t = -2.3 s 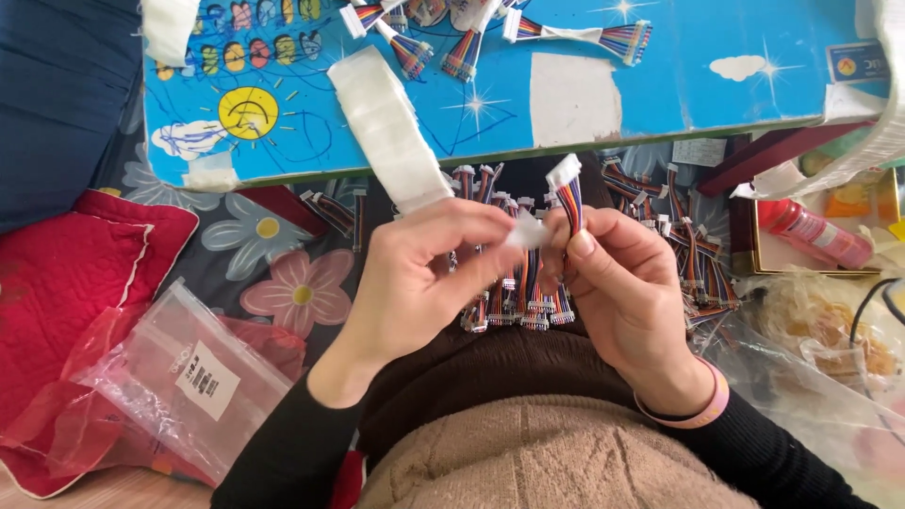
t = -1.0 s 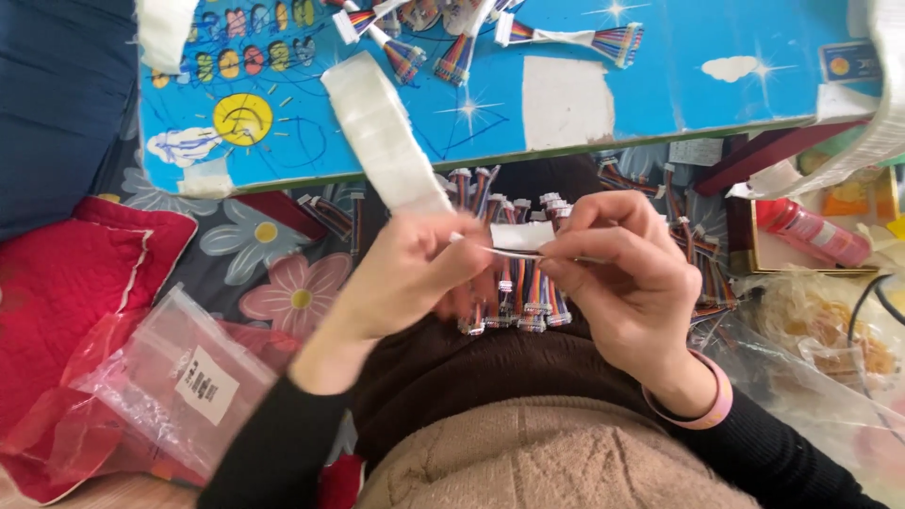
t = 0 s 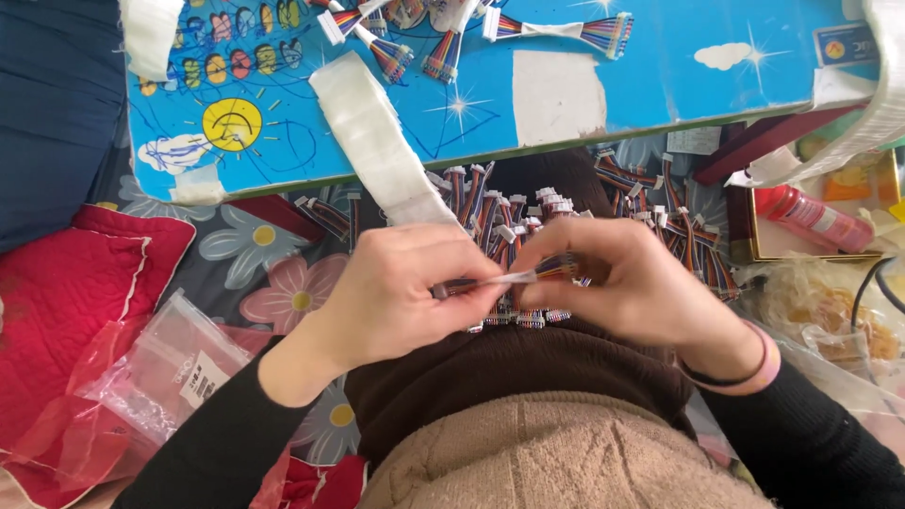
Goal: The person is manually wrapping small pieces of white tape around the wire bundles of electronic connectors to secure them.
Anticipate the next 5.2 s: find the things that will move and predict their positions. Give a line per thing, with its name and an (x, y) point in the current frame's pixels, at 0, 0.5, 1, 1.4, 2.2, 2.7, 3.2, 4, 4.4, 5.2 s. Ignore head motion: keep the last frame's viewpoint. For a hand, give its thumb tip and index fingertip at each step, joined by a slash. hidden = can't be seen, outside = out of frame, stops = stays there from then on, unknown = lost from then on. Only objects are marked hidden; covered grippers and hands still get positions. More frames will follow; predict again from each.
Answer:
multicolored wire bundle with white connectors: (506, 279) (515, 260) hidden hidden hidden hidden hidden hidden hidden hidden
multicolored wire bundle with white connectors: hidden hidden hidden (550, 250) (471, 273) (488, 203) (487, 204) (496, 213) (509, 206) (514, 232)
small white tape piece: hidden hidden hidden hidden hidden hidden hidden (473, 287) (499, 239) (506, 227)
left hand: (504, 283)/(498, 286) (509, 258)/(499, 249) (447, 15)/outside (519, 246)/(530, 204) (476, 280)/(488, 269) (432, 224)/(429, 220) (433, 232)/(433, 243) (468, 294)/(448, 288) (512, 233)/(474, 233) (466, 220)/(458, 184)
right hand: (526, 290)/(519, 274) (528, 259)/(522, 259) (500, 243)/(519, 226) (528, 221)/(534, 238) (482, 292)/(471, 312) (496, 228)/(483, 242) (492, 226)/(478, 239) (497, 238)/(476, 233) (512, 243)/(488, 227) (532, 251)/(540, 241)

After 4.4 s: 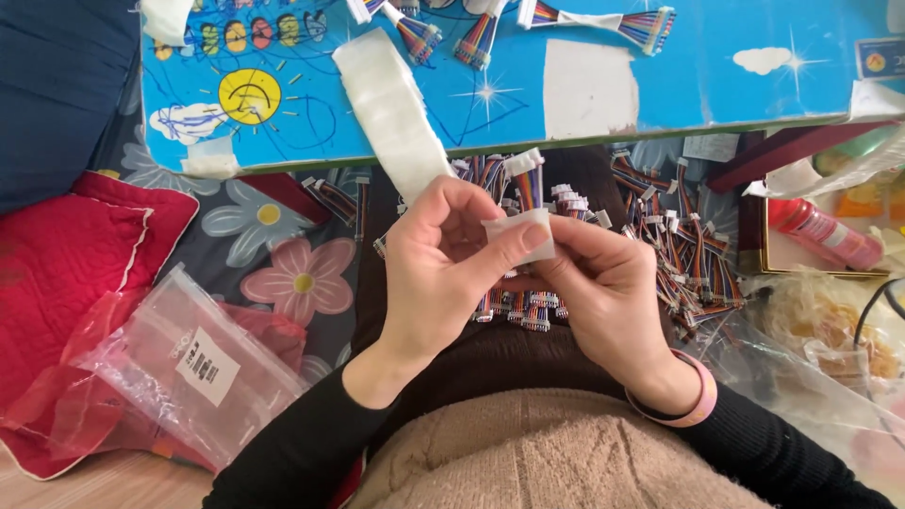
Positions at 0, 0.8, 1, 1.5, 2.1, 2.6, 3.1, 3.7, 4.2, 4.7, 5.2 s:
multicolored wire bundle with white connectors: (532, 205) (537, 232) (521, 269) (538, 283) (512, 270) (529, 236) hidden hidden hidden hidden hidden
multicolored wire bundle with white connectors: hidden hidden hidden hidden hidden hidden hidden (502, 231) (528, 237) (507, 289) (502, 201)
small white tape piece: (520, 238) (528, 226) (527, 241) (541, 282) (536, 255) (532, 233) hidden hidden hidden hidden hidden
long white tape strip: (390, 119) (390, 119) (390, 119) (390, 119) (390, 119) (390, 119) (390, 119) (390, 119) (390, 119) (390, 119) (378, 132)
left hand: (535, 233)/(495, 230) (491, 217)/(481, 179) (513, 310)/(536, 253) (542, 297)/(540, 288) (506, 269)/(489, 277) (548, 281)/(535, 218) outside/(411, 29) (462, 185)/(477, 170) (464, 238)/(456, 230) (492, 296)/(510, 281) (447, 216)/(453, 209)
right hand: (533, 243)/(507, 224) (553, 253)/(562, 243) (552, 269)/(558, 260) (550, 279)/(544, 271) (536, 280)/(524, 266) (570, 229)/(553, 240) (533, 250)/(512, 261) (583, 220)/(508, 244) (539, 249)/(509, 218) (514, 317)/(486, 339) (507, 221)/(484, 228)

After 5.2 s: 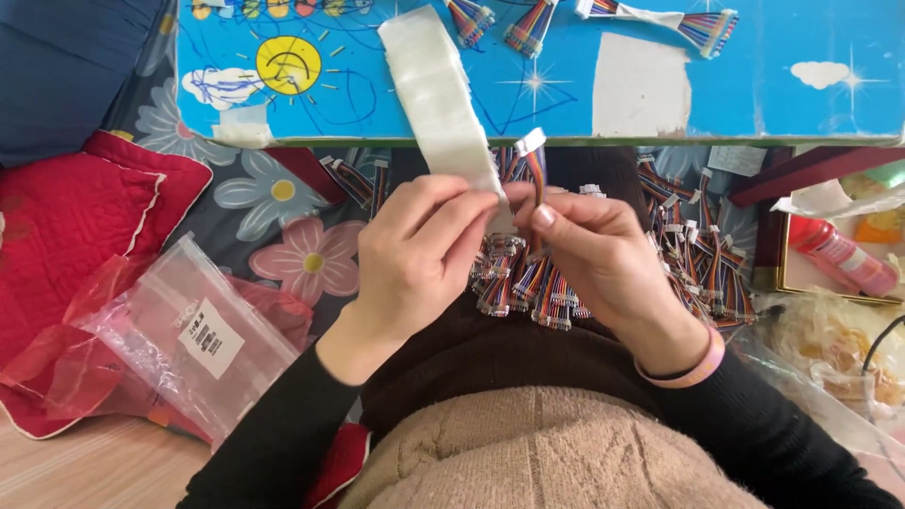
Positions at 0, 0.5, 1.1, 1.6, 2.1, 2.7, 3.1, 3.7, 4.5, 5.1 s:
multicolored wire bundle with white connectors: (539, 195) (547, 193) (549, 193) (557, 188) (559, 182) (572, 177) (640, 190) (634, 246) (654, 238) (669, 253)
small white tape piece: hidden hidden hidden hidden hidden (511, 341) (534, 228) (559, 229) (570, 218) (564, 183)
long white tape strip: (440, 110) (446, 107) (446, 108) (450, 116) (450, 116) (457, 110) (464, 95) stops
left hand: (487, 205)/(494, 199) (496, 202)/(500, 202) (501, 206)/(491, 208) (494, 207)/(489, 203) (486, 223)/(478, 224) (481, 362)/(497, 345) (515, 220)/(506, 216) (557, 213)/(539, 214) (552, 211)/(542, 205) (587, 229)/(580, 220)
right hand: (542, 216)/(518, 221) (542, 224)/(523, 224) (547, 227)/(530, 217) (557, 218)/(533, 219) (559, 209)/(538, 206) (569, 202)/(551, 212) (614, 217)/(606, 219) (593, 252)/(590, 253) (613, 228)/(597, 237) (611, 244)/(581, 211)

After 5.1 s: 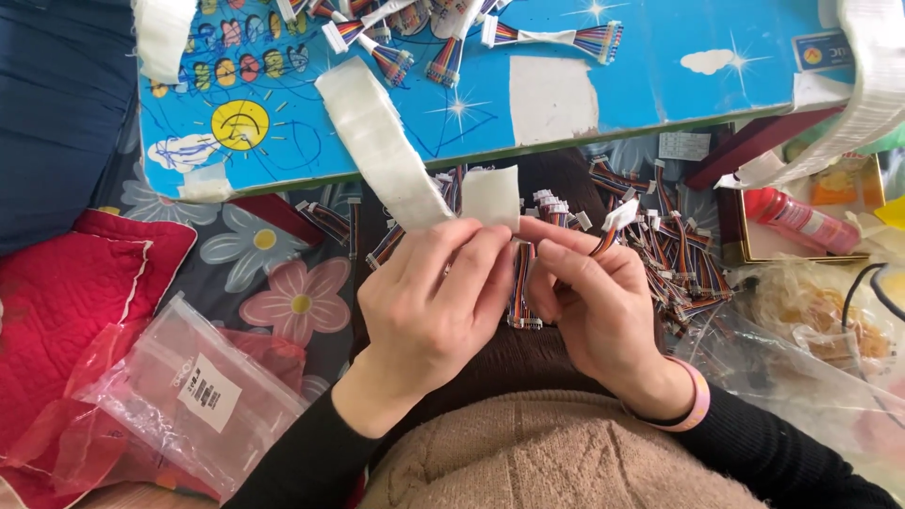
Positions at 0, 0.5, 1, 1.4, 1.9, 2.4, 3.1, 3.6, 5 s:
multicolored wire bundle with white connectors: (601, 247) (581, 251) (602, 232) (601, 233) (602, 226) (592, 251) (581, 266) (564, 273) (566, 252)
small white tape piece: (491, 199) (477, 199) (501, 234) (501, 258) (508, 229) (512, 202) (524, 235) (526, 223) (517, 216)
left hand: (509, 237)/(501, 230) (485, 227)/(487, 239) (451, 225)/(451, 218) (477, 226)/(484, 233) (487, 238)/(491, 246) (518, 245)/(506, 240) stops
right hand: (549, 248)/(519, 222) (532, 250)/(504, 226) (546, 234)/(536, 237) (544, 239)/(538, 253) (541, 237)/(516, 215) (535, 238)/(526, 251) (542, 254)/(530, 269) (540, 264)/(534, 268) (527, 252)/(554, 278)

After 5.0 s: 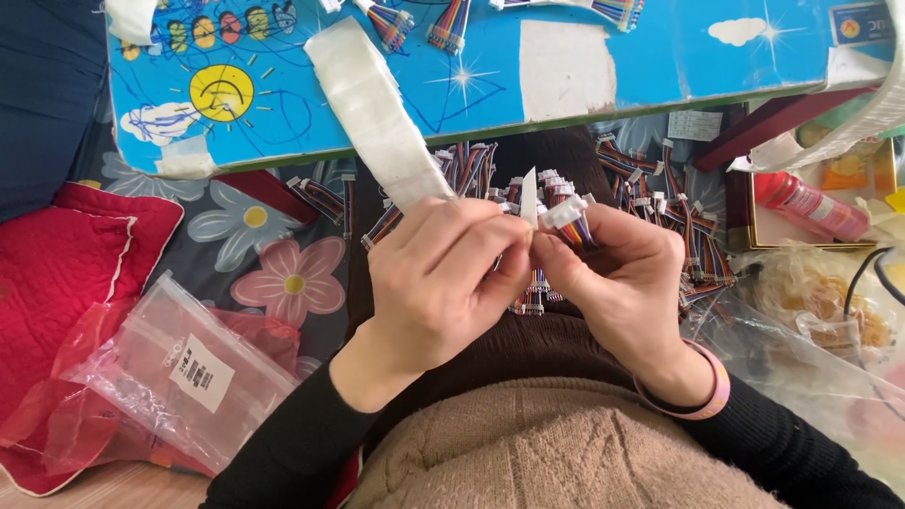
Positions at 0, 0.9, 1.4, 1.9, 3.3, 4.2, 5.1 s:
multicolored wire bundle with white connectors: (578, 238) (583, 240) (576, 237) (590, 232) (548, 240) (560, 240) (572, 238)
small white tape piece: (529, 198) (520, 209) (539, 206) (545, 216) (511, 239) (503, 233) (518, 231)
small white tape piece: hidden hidden hidden hidden hidden (466, 214) (309, 171)
left hand: (525, 231)/(519, 232) (500, 225)/(504, 222) (512, 238)/(519, 234) (519, 245)/(529, 241) (500, 237)/(503, 240) (434, 194)/(452, 209) (311, 187)/(271, 190)
right hand: (537, 236)/(565, 265) (542, 243)/(549, 259) (535, 242)/(543, 250) (543, 239)/(554, 257) (524, 255)/(520, 264) (523, 249)/(542, 276) (548, 258)/(551, 255)

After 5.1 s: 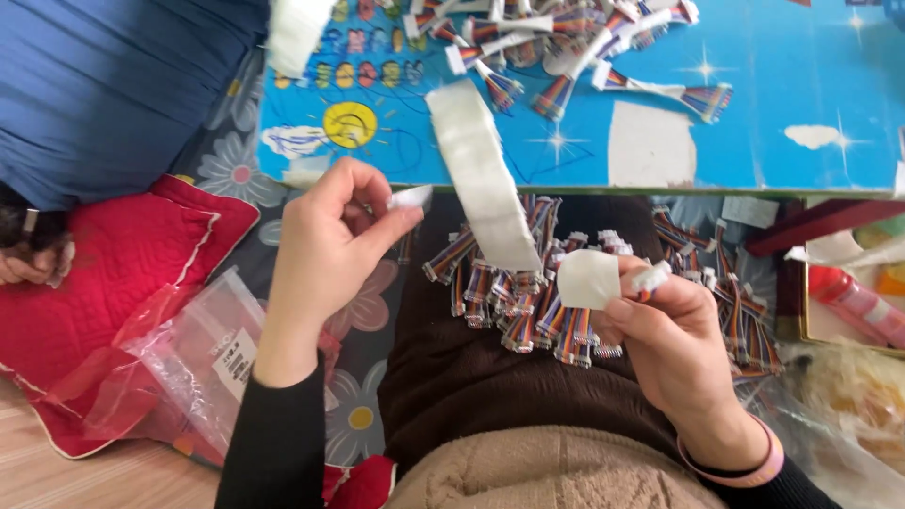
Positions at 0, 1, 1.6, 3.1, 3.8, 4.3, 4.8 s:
multicolored wire bundle with white connectors: (641, 294) (606, 260) (585, 237) (567, 298) (568, 315) (570, 311) (581, 308)
small white tape piece: (588, 280) (567, 246) (575, 265) (578, 286) (570, 314) (569, 311) hidden
left hand: (413, 212)/(381, 209) (532, 244)/(534, 237) (585, 256)/(565, 272) (578, 326)/(592, 303) (563, 318)/(556, 321) (565, 305)/(547, 309) (571, 285)/(550, 293)
right hand: (613, 309)/(618, 307) (621, 290)/(576, 254) (582, 276)/(561, 249) (598, 315)/(594, 311) (585, 325)/(582, 311) (590, 319)/(576, 307) (592, 315)/(583, 295)

